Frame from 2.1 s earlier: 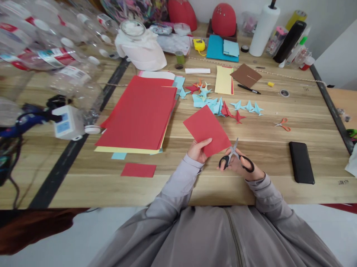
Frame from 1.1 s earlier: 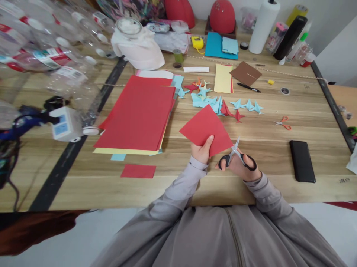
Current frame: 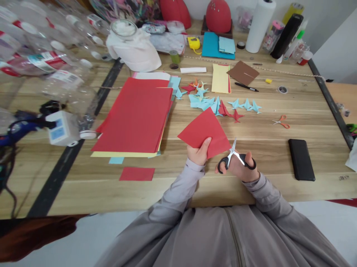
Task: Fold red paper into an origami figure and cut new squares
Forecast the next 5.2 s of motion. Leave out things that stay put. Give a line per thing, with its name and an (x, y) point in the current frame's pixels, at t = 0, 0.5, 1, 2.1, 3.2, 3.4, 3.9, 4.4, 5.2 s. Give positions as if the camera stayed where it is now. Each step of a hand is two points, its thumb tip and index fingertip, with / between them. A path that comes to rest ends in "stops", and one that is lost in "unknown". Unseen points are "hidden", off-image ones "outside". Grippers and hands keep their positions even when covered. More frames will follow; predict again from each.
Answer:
left hand: (210, 138)/(206, 135) (209, 137)/(205, 133) (207, 137)/(203, 134) (206, 137)/(201, 132) (205, 137)/(201, 132) (205, 137)/(201, 132) (198, 133)/(198, 129) (205, 135)/(203, 133) (204, 134)/(201, 132)
right hand: (251, 152)/(218, 151) (250, 152)/(220, 153) (248, 154)/(229, 158) (244, 158)/(227, 159) (241, 161)/(226, 161) (240, 161)/(226, 161) (234, 167)/(226, 164) (248, 159)/(226, 171) (249, 160)/(227, 171)

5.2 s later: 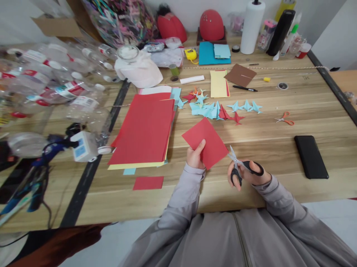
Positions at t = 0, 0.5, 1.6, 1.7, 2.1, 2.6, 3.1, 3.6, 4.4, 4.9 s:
red paper square: (206, 142) (212, 146) (210, 148) (210, 148) (209, 148) (208, 148) (207, 148) (207, 148) (212, 150) (216, 153)
left hand: (205, 139)/(204, 137) (212, 145)/(209, 141) (213, 147)/(207, 141) (213, 147)/(208, 141) (213, 147)/(207, 142) (212, 146)/(207, 141) (212, 146)/(206, 140) (211, 146)/(205, 139) (216, 149)/(209, 140) (219, 152)/(215, 148)
right hand: (252, 162)/(231, 174) (253, 157)/(228, 163) (256, 156)/(236, 161) (256, 156)/(237, 161) (255, 156)/(236, 161) (255, 156)/(237, 161) (253, 157)/(237, 161) (252, 158)/(237, 161) (261, 159)/(232, 164) (257, 162)/(234, 161)

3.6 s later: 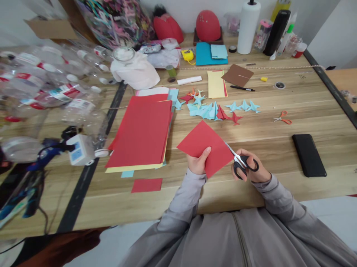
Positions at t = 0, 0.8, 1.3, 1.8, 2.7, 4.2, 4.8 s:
red paper square: (205, 148) (210, 151) (214, 154) (212, 156) (212, 155) (212, 158) (213, 158)
left hand: (210, 147)/(203, 140) (214, 150)/(208, 141) (217, 153)/(214, 148) (212, 146)/(209, 143) (209, 146)/(205, 143) (200, 145)/(201, 143) (209, 147)/(206, 144)
right hand: (250, 157)/(236, 161) (259, 159)/(230, 164) (255, 162)/(233, 161) (246, 162)/(233, 170) (248, 159)/(232, 164) (249, 165)/(236, 170) (249, 162)/(232, 164)

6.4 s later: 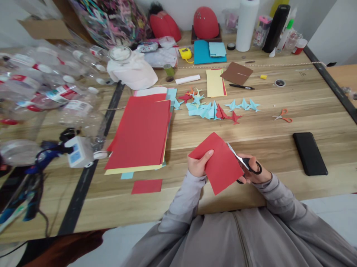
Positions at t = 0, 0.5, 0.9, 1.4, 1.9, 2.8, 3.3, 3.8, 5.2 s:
red paper square: (216, 163) (215, 163) (215, 163) (215, 162) (218, 166) (220, 168) (220, 167) (221, 167) (210, 155)
left hand: (212, 150)/(210, 148) (212, 150)/(210, 148) (212, 149)/(209, 148) (208, 147)/(207, 146) (213, 149)/(212, 149) (216, 151)/(214, 149) (215, 151)/(214, 149) (215, 151)/(213, 148) (202, 144)/(201, 141)
right hand: (252, 158)/(234, 169) (252, 160)/(233, 171) (249, 161)/(233, 170) (249, 164)/(234, 171) (251, 160)/(228, 169) (253, 156)/(224, 162) (252, 158)/(229, 164) (251, 159)/(229, 166) (250, 169)/(237, 172)

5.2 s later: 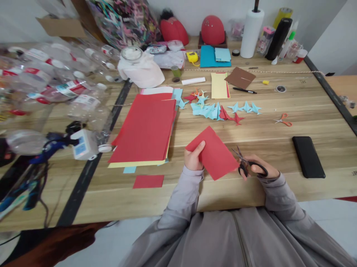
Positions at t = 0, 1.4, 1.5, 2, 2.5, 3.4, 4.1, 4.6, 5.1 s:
red paper square: (213, 153) (220, 144) (220, 144) (220, 147) (228, 158) (204, 136) (205, 138) (210, 141) (209, 137)
black-handled scissors: (244, 161) (245, 151) (245, 151) (245, 152) (256, 145) (236, 158) (234, 160) (235, 158) (236, 157)
left hand: (206, 142)/(205, 139) (221, 151)/(217, 145) (221, 152)/(217, 145) (222, 152)/(218, 143) (227, 160)/(225, 150) (207, 140)/(203, 138) (208, 141)/(205, 138) (213, 145)/(210, 141) (218, 149)/(214, 144)
right hand: (252, 166)/(239, 170) (236, 158)/(237, 150) (236, 159)/(236, 150) (235, 160)/(236, 151) (243, 150)/(246, 146) (241, 158)/(227, 166) (240, 160)/(226, 172) (241, 157)/(228, 167) (243, 159)/(228, 167)

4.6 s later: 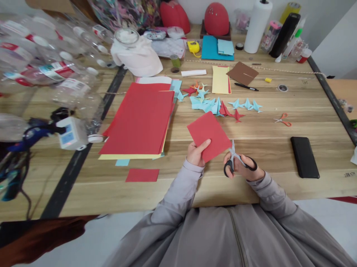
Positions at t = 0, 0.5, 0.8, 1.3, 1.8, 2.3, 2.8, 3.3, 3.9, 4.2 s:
red paper square: (209, 136) (208, 133) (208, 133) (211, 135) (211, 136) (209, 136) (203, 132) (202, 135) stops
left hand: (212, 141)/(209, 137) (217, 146)/(212, 140) (216, 145)/(214, 138) (217, 145)/(214, 139) (213, 145)/(214, 139) (217, 145)/(212, 135) (214, 139)/(209, 137) (211, 139)/(206, 136) (209, 139)/(202, 133) (213, 141)/(207, 136)
right hand: (241, 155)/(226, 164) (242, 156)/(227, 164) (241, 157)/(226, 166) (241, 157)/(225, 164) (242, 163)/(224, 144) (244, 161)/(226, 144) (244, 159)/(223, 146) (247, 155)/(223, 156) (255, 153)/(230, 158) (253, 153)/(228, 160)

